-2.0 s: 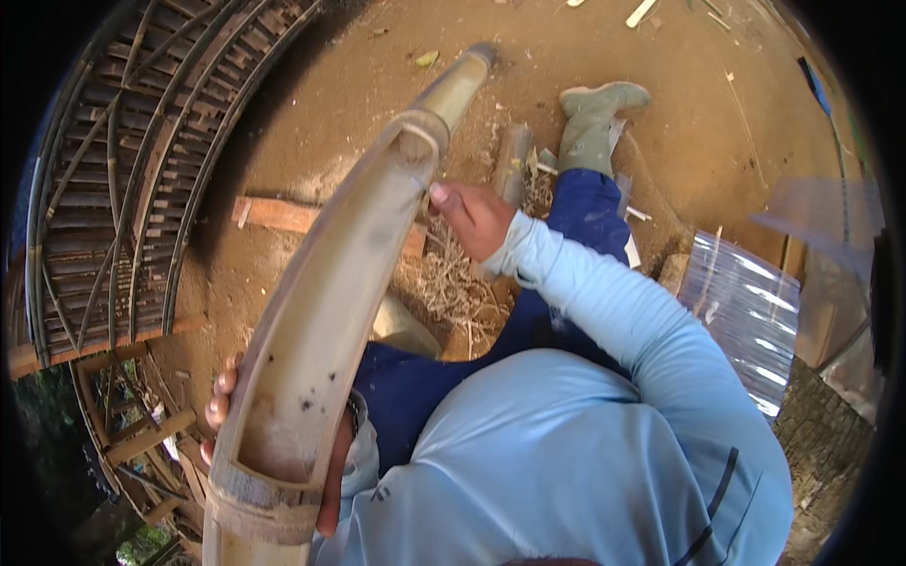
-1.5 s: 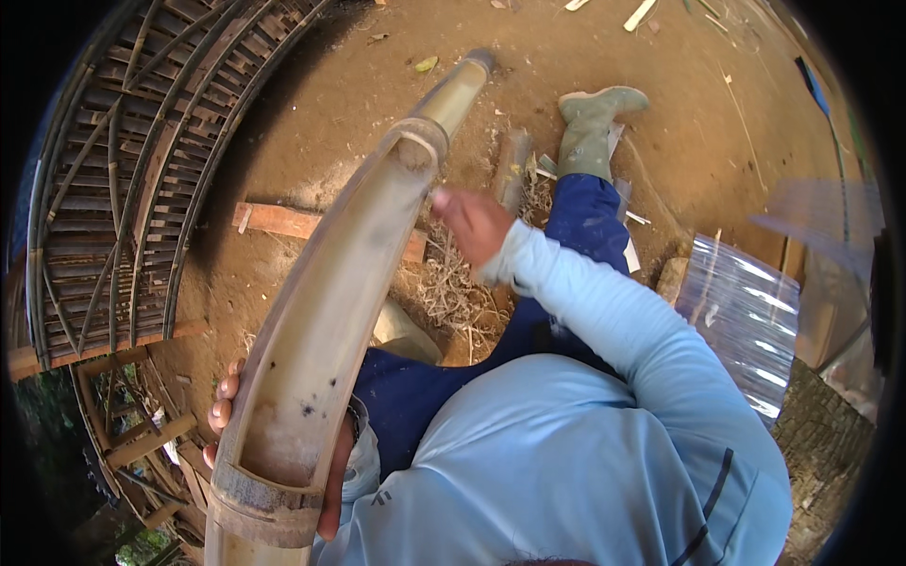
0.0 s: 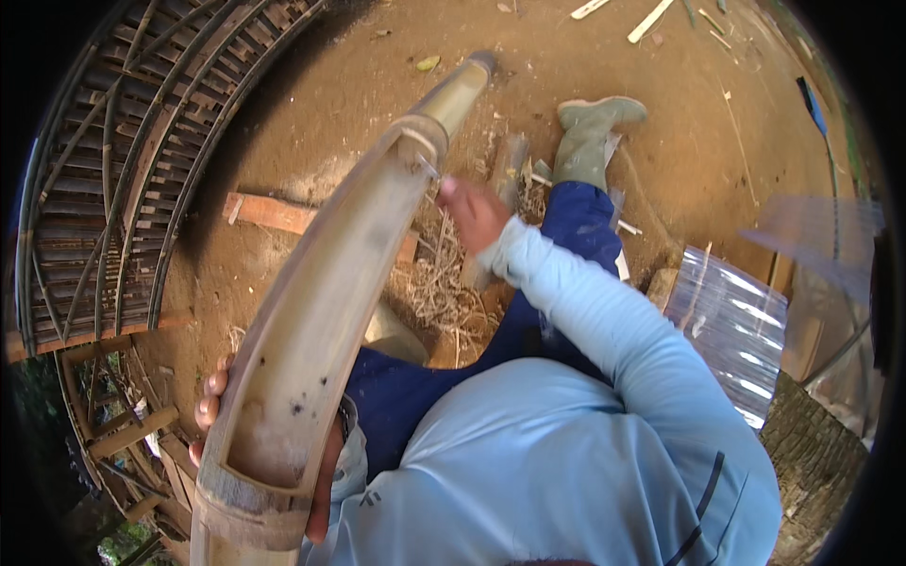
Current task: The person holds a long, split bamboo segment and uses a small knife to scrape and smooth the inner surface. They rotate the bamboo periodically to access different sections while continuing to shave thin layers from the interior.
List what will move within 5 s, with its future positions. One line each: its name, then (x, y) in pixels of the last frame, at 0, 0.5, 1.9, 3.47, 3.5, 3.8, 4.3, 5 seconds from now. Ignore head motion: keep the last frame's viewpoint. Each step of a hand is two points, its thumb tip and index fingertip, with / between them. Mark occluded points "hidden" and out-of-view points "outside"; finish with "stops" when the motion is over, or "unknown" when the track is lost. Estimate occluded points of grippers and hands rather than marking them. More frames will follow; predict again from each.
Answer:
long split bamboo segment: (311, 328) (310, 327) (310, 323) (323, 336) (324, 332) (323, 335) (323, 335) (301, 372)
small knife: (435, 174) (446, 178) (435, 173) (437, 197) (435, 178) (440, 179) (479, 159) (471, 213)
left hand: (317, 552)/(194, 461) (307, 550)/(192, 462) (312, 537)/(193, 446) (317, 529)/(197, 451) (315, 525)/(198, 446) (294, 519)/(200, 446) (267, 505)/(212, 449) (291, 532)/(192, 446)
right hand: (447, 178)/(447, 202) (453, 186)/(434, 214) (448, 181)/(444, 196) (446, 194)/(455, 214) (449, 194)/(457, 214) (451, 182)/(460, 205) (464, 172)/(462, 202) (467, 216)/(463, 227)

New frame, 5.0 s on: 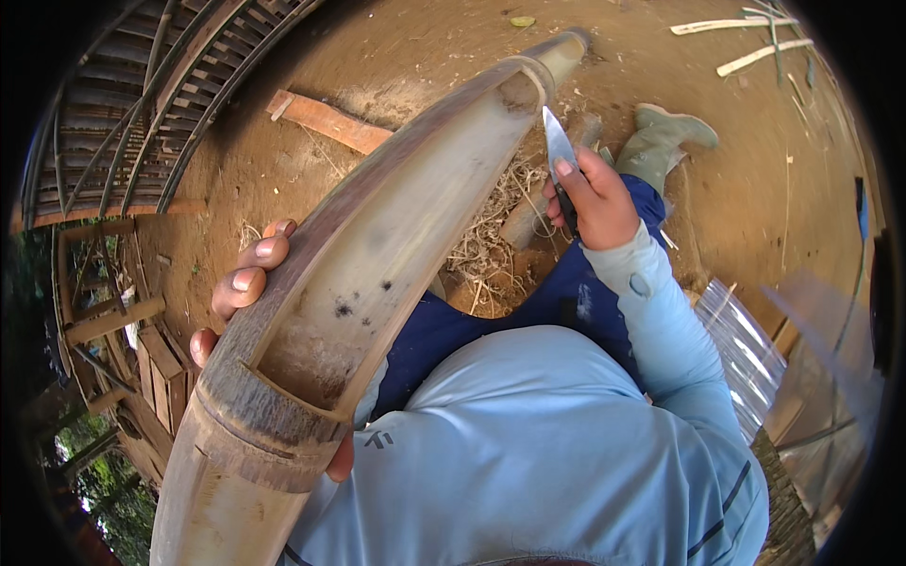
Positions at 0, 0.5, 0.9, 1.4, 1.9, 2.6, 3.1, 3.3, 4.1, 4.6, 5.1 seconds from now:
long split bamboo segment: (374, 260) (402, 279) (394, 283) (374, 283) (379, 289) (379, 303) (375, 304) (381, 303) (394, 290) (379, 297) (379, 288)
small knife: (562, 161) (550, 140) (536, 154) (509, 181) (495, 227) (495, 216) (468, 282) (471, 267) (525, 193) (467, 244) (461, 269)
left hand: (299, 464)/(196, 332) (391, 495)/(205, 409) (310, 416)/(219, 384) (264, 452)/(213, 444) (266, 440)/(224, 445) (276, 447)/(229, 452) (270, 450)/(230, 461) (268, 450)/(225, 457) (266, 441)/(228, 441) (254, 445)/(210, 431) (241, 430)/(215, 436)
right hand: (560, 162)/(548, 172) (551, 138)/(548, 160) (534, 167)/(539, 189) (514, 195)/(526, 219) (499, 236)/(513, 261) (499, 240)/(504, 265) (484, 284)/(499, 308) (487, 290)/(490, 302) (523, 210)/(525, 236) (472, 274)/(470, 270) (473, 275)/(480, 293)

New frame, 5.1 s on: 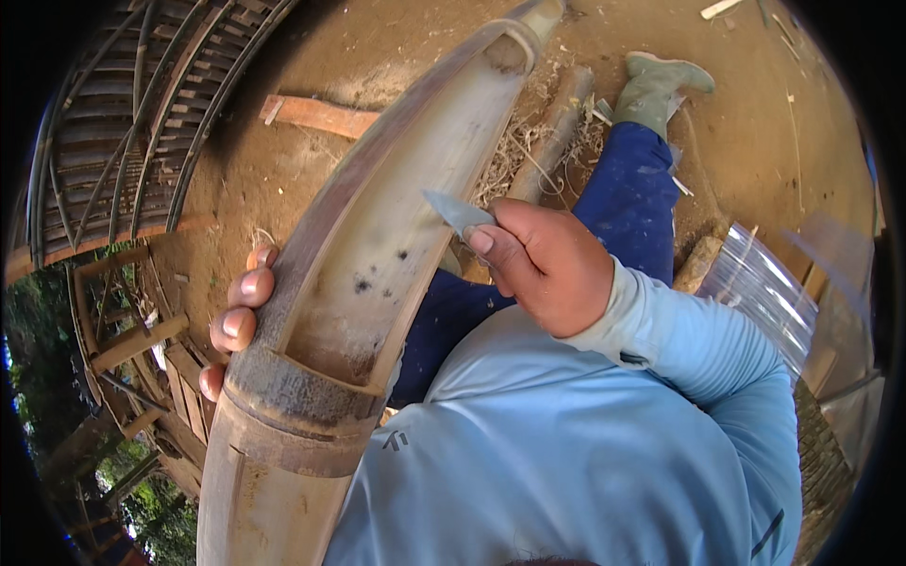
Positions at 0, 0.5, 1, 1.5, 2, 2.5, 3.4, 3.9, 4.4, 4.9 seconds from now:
long split bamboo segment: (379, 241) (374, 239) (377, 237) (372, 238) (373, 229) (370, 231) (369, 232) (368, 234) (363, 235) (359, 239)
small knife: (469, 221) (490, 152) (496, 138) (488, 141) (471, 173) (497, 123) (491, 149) (483, 153) (477, 149) (469, 161)
left hand: (252, 401)/(220, 402) (239, 408)/(202, 392) (241, 412)/(196, 406) (243, 408)/(195, 386) (263, 423)/(193, 371) (288, 448)/(190, 378) (342, 484)/(197, 401) (341, 484)/(194, 381) (335, 483)/(193, 395) (331, 484)/(190, 376)
right hand: (480, 224)/(493, 245) (489, 173)/(506, 204) (491, 175)/(494, 191) (490, 162)/(499, 200) (481, 186)/(495, 203) (498, 135)/(507, 163) (494, 164)/(503, 196) (488, 159)/(498, 190) (478, 166)/(485, 198) (472, 182)/(482, 210)

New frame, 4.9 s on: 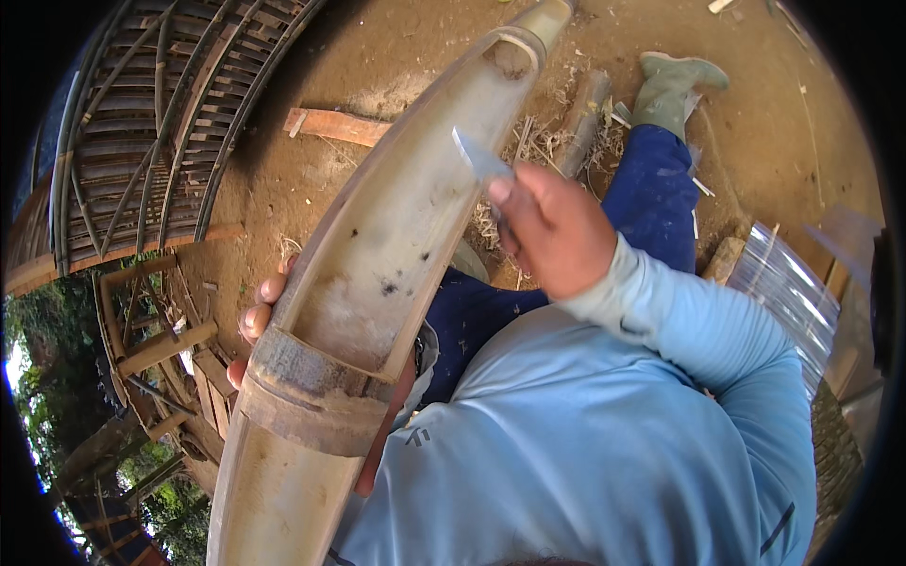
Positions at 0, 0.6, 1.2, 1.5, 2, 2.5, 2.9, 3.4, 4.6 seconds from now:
small knife: (488, 168) (453, 244) (503, 148) (479, 181) (491, 187) (466, 230) (476, 204) (458, 242) (471, 217)
left hand: (355, 480)/(222, 375) (358, 489)/(222, 398) (300, 453)/(208, 354) (235, 368)/(239, 324) (232, 377)/(257, 336) (229, 383)/(253, 346) (238, 380)/(261, 340) (227, 385)/(252, 347) (290, 422)/(231, 426)
right hand: (492, 189)/(503, 216) (465, 249)/(492, 279) (497, 170)/(515, 207) (485, 197)/(510, 225) (493, 231)/(511, 249) (473, 255)/(502, 271) (481, 216)/(510, 243) (468, 257)/(499, 276) (480, 234)/(502, 257)

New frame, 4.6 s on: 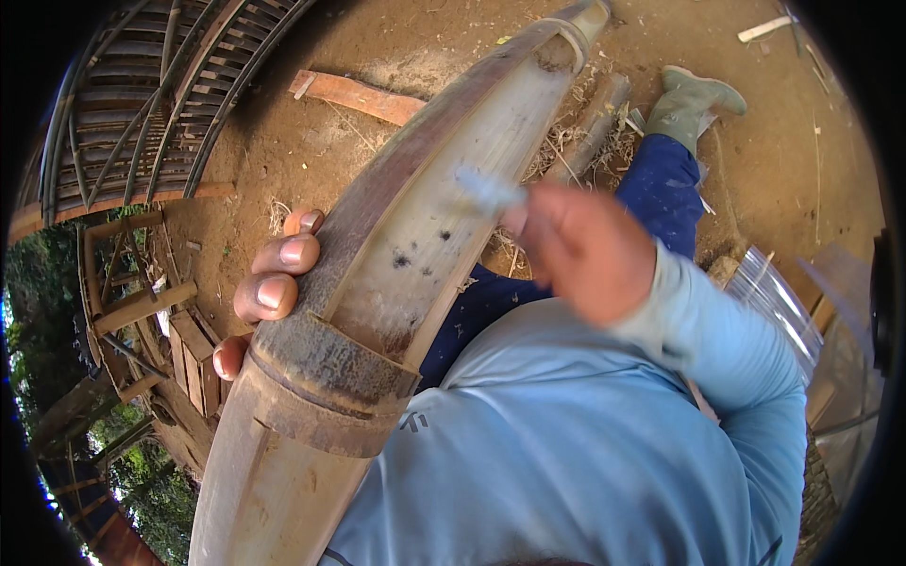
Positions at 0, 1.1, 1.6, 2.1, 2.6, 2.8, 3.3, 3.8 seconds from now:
long split bamboo segment: (405, 226) (420, 226) (417, 233) (425, 213) (424, 138) (443, 87) (464, 62) (489, 48)
small knife: (498, 197) (499, 248) (566, 146) (541, 128) (535, 45) (539, 19) (549, 20) (571, 108)
left hand: (283, 404)/(219, 409) (284, 388)/(236, 386) (281, 409)/(228, 397) (291, 411)/(209, 350) (407, 421)/(237, 272) (378, 427)/(223, 300) (286, 405)/(190, 395) (270, 397)/(272, 328)
right hand: (508, 215)/(523, 242) (518, 257)/(529, 270) (554, 133)/(539, 165) (501, 139)/(504, 159) (509, 62)/(513, 84) (509, 33)/(515, 55) (527, 19)/(525, 51) (579, 102)/(571, 127)

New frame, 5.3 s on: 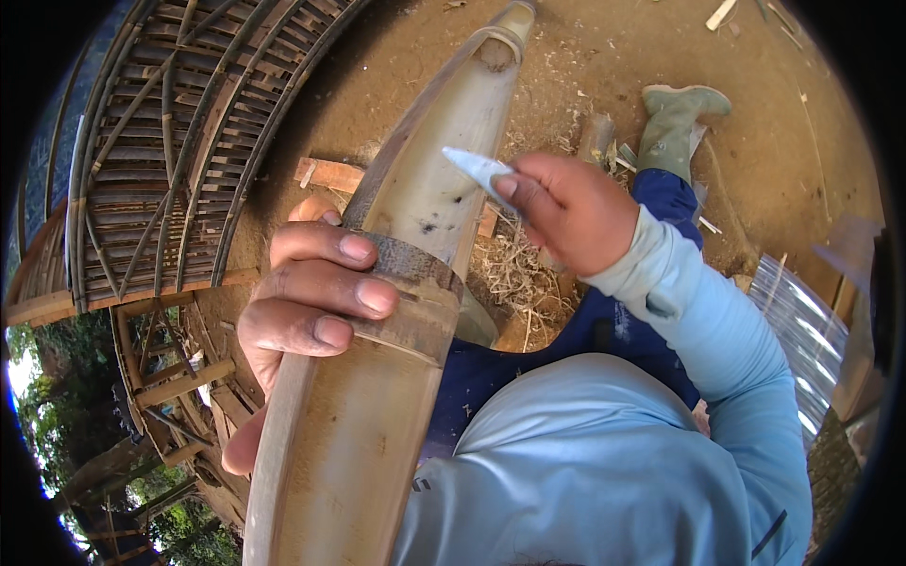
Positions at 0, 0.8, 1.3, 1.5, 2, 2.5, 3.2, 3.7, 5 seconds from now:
small knife: (490, 175) (499, 173) (500, 162) (487, 198) (481, 183) (472, 233) (452, 253) (447, 262) (500, 121)
left hand: (235, 462)/(343, 341) (239, 468)/(345, 353) (237, 466)/(341, 351) (236, 468)/(337, 362) (239, 461)/(338, 351) (232, 454)/(327, 347) (242, 450)/(315, 351) (294, 422)/(302, 346) (364, 385)/(291, 334)
right hand: (503, 174)/(518, 198) (502, 197)/(524, 220) (503, 188)/(523, 214) (497, 209)/(519, 231) (489, 220)/(511, 238) (488, 253)/(516, 271) (471, 250)/(496, 272) (464, 258)/(493, 285) (495, 139)/(507, 172)

